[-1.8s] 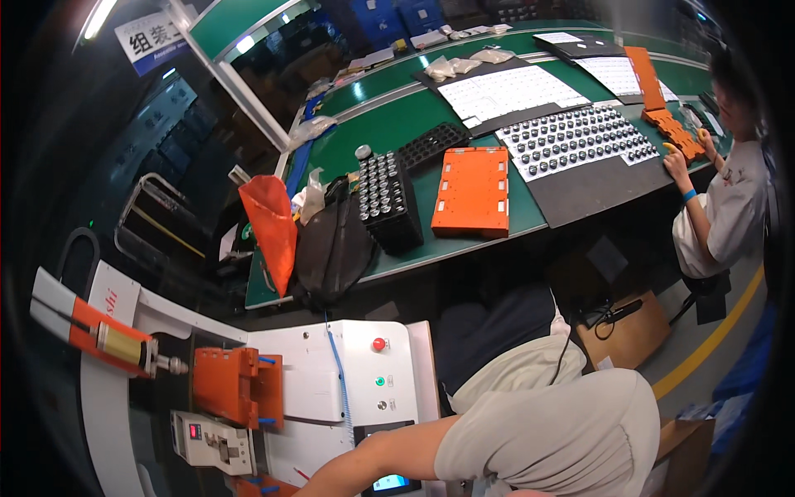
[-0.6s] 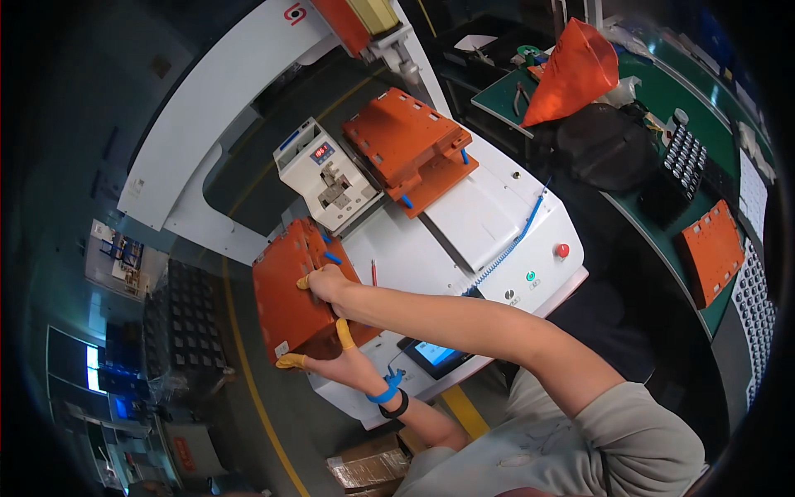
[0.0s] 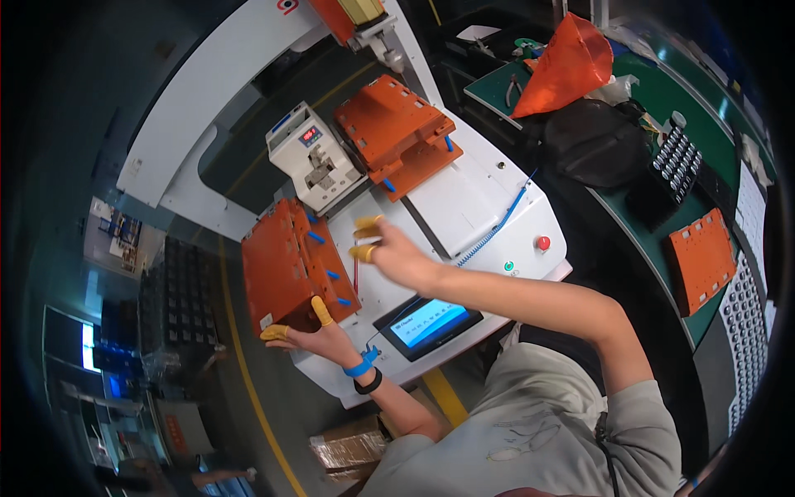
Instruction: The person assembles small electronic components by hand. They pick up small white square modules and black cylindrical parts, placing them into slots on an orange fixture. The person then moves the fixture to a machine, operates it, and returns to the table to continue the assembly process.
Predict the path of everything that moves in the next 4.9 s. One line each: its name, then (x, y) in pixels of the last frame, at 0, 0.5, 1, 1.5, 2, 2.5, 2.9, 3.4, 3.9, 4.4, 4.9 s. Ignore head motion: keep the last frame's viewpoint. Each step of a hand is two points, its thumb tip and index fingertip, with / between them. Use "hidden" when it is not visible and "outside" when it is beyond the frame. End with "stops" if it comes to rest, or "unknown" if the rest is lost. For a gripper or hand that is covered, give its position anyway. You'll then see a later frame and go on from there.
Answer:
orange hinged fixture: (702, 258) (702, 258) (702, 258) (702, 258) (702, 258) (699, 251) (703, 266) (718, 247) (710, 242) stops
left hand: (316, 296)/(266, 327) (374, 347)/(349, 356) (432, 296)/(408, 289) (472, 287)/(457, 273) (642, 287)/(647, 255) (663, 279)/(664, 233) (675, 298)/(671, 260) (659, 304)/(654, 264) (654, 310)/(648, 268) (660, 308)/(652, 267) (658, 304)/(646, 262)
right hand: (355, 249)/(357, 226) (496, 284)/(475, 276) (522, 260)/(504, 251) (543, 291)/(528, 278) (671, 287)/(698, 261) (679, 290)/(692, 266) (696, 308)/(703, 282) (754, 223)/(753, 221) (736, 218)/(739, 221) (716, 274)/(718, 285) (721, 278)/(724, 282)

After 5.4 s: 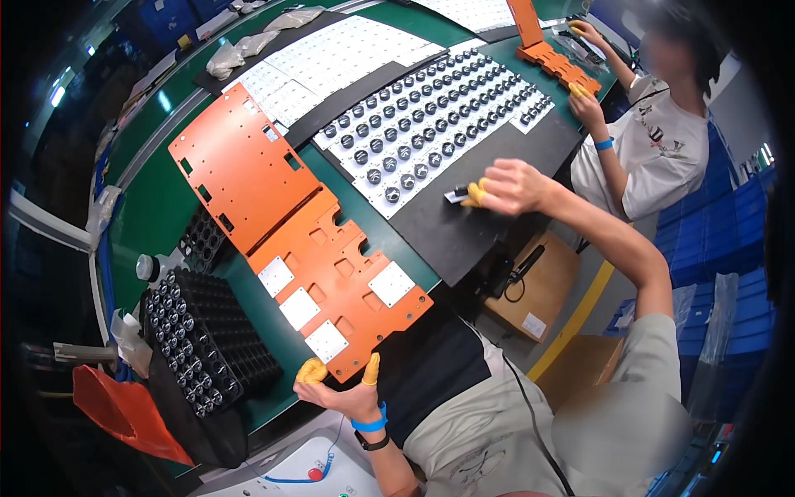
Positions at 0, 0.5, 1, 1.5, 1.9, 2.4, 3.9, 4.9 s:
white square module with black lens: (458, 195) (474, 216) (474, 216) (474, 216) (474, 216) (480, 201) (507, 134) (507, 134)
white square module with black lens: (435, 223) (491, 198) (517, 138) (516, 129) stops
white square module with black lens: (327, 342) (327, 342) (327, 342) (327, 342) (327, 342) (327, 342) (329, 339) (353, 308)
left hand: (378, 352)/(320, 362) (380, 354)/(323, 363) (381, 355)/(323, 364) (384, 355)/(325, 367) (384, 356)/(326, 366) (385, 358)/(326, 367) (314, 345)/(314, 355) (339, 310)/(341, 321)
right hand: (478, 199)/(489, 193) (497, 211)/(503, 190) (526, 144)/(520, 129) (525, 133)/(519, 119) (524, 131)/(518, 115) (483, 205)/(497, 191) (402, 276)/(421, 271) (392, 268)/(417, 272)

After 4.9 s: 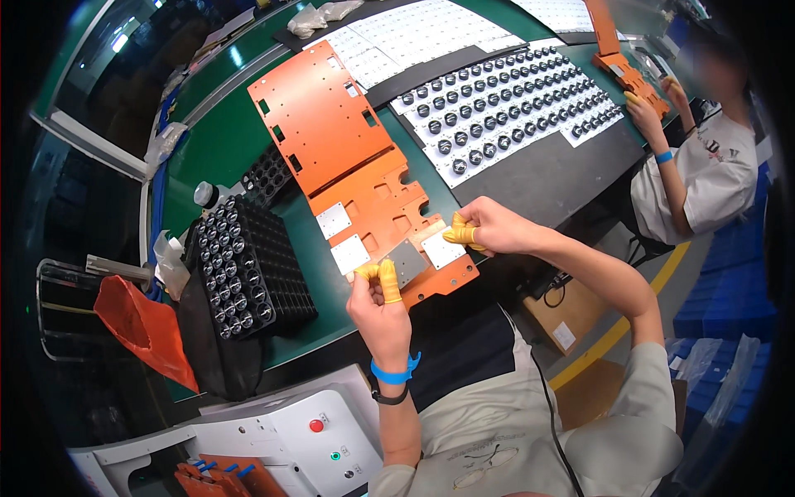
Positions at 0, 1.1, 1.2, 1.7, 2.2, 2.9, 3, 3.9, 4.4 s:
white square module with black lens: (442, 248) (554, 160) (565, 145) (568, 140) (566, 133) stops
white square module with black lens: (402, 263) (402, 272) (404, 271) (405, 273) (401, 273) (554, 149) (556, 148) stops
left hand: (387, 264)/(387, 275) (386, 272)/(384, 286) (386, 271)/(385, 286) (387, 274)/(387, 290) (403, 271)/(420, 271) (341, 246)/(331, 242) (335, 246)/(328, 240) (327, 244)/(311, 241) (318, 240)/(315, 239)
right hand: (446, 235)/(469, 245) (560, 164)/(564, 150) (567, 151)/(572, 138) (570, 144)/(574, 131) (465, 262)/(472, 225) (561, 155)/(561, 140) (562, 154)/(562, 139) (559, 167)/(559, 140) (532, 201)/(527, 181)

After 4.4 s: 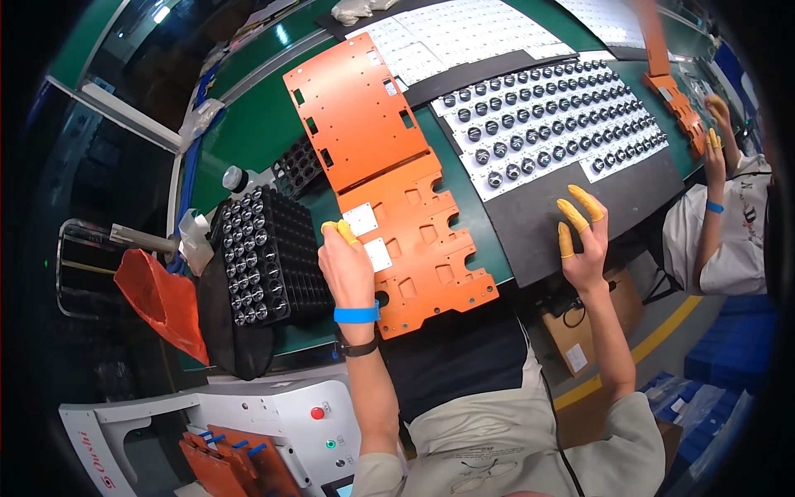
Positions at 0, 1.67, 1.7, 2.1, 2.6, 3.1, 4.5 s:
white square module with black lens: (376, 255) (428, 305) (428, 305) (426, 303) (426, 294) (456, 297) hidden
white square module with black lens: (360, 220) (590, 178) (590, 178) (586, 172) stops
left hand: (344, 235)/(340, 234) (418, 245)/(432, 231) (418, 246)/(431, 232) (409, 248)/(424, 232) (415, 243)/(417, 215) (464, 250)/(474, 217) (441, 284)/(397, 249)
right hand: (564, 225)/(563, 203) (593, 184)/(600, 172) (593, 183)/(600, 171) (590, 179)/(598, 165) (589, 174)/(597, 158) (473, 308)/(482, 270) (531, 157)/(533, 127)

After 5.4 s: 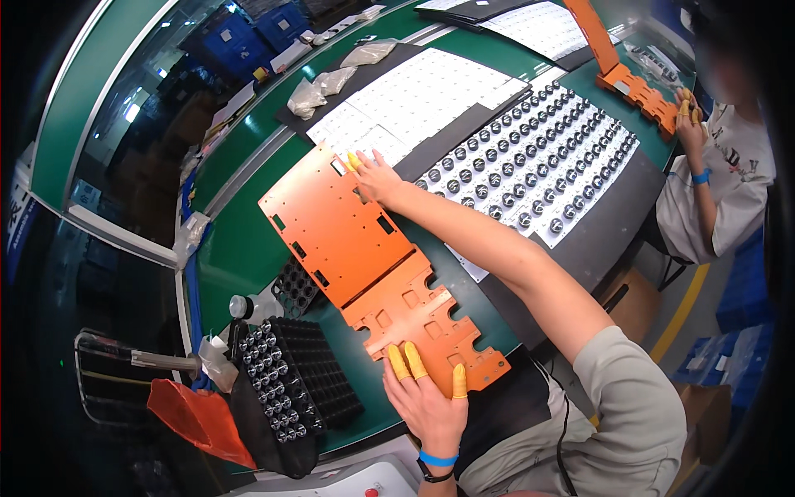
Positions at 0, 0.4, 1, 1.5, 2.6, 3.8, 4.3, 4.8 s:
right hand: (358, 192)/(351, 169) (356, 193)/(352, 177) (351, 205)/(359, 197) (359, 196)/(361, 189) (398, 307)/(368, 301) (370, 191)/(369, 162) (355, 203)/(358, 197) (356, 199)/(364, 195)

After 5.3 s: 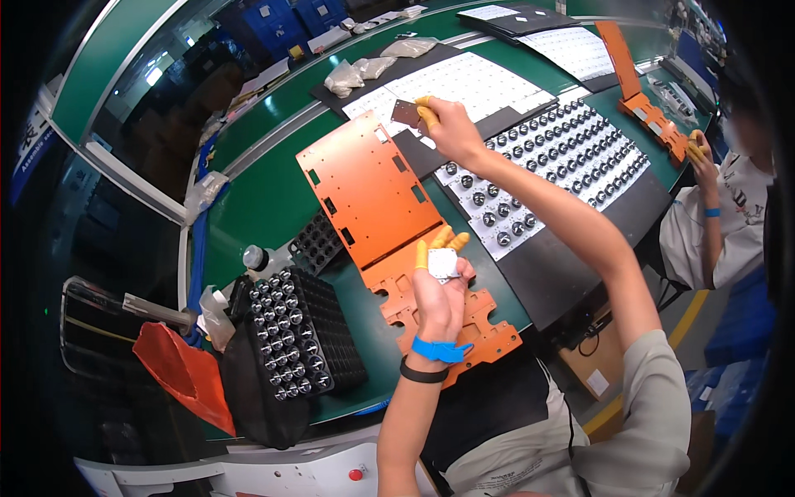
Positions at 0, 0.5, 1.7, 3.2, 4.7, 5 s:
stack of white square circuit boards: (442, 263) (442, 251) (477, 267) (478, 266) (459, 266) (453, 263)
white square circuit board: (406, 114) (444, 249) hidden hidden hidden hidden
left hand: (421, 243)/(450, 231) (408, 237)/(438, 223) (466, 238)/(491, 235) (466, 238)/(490, 237) (452, 237)/(473, 235) (446, 235)/(466, 232)
right hand: (423, 121)/(414, 113) (467, 274)/(448, 257) (413, 163)/(413, 146) (387, 167)/(386, 159) (409, 187)/(397, 177) (411, 186)/(401, 177)

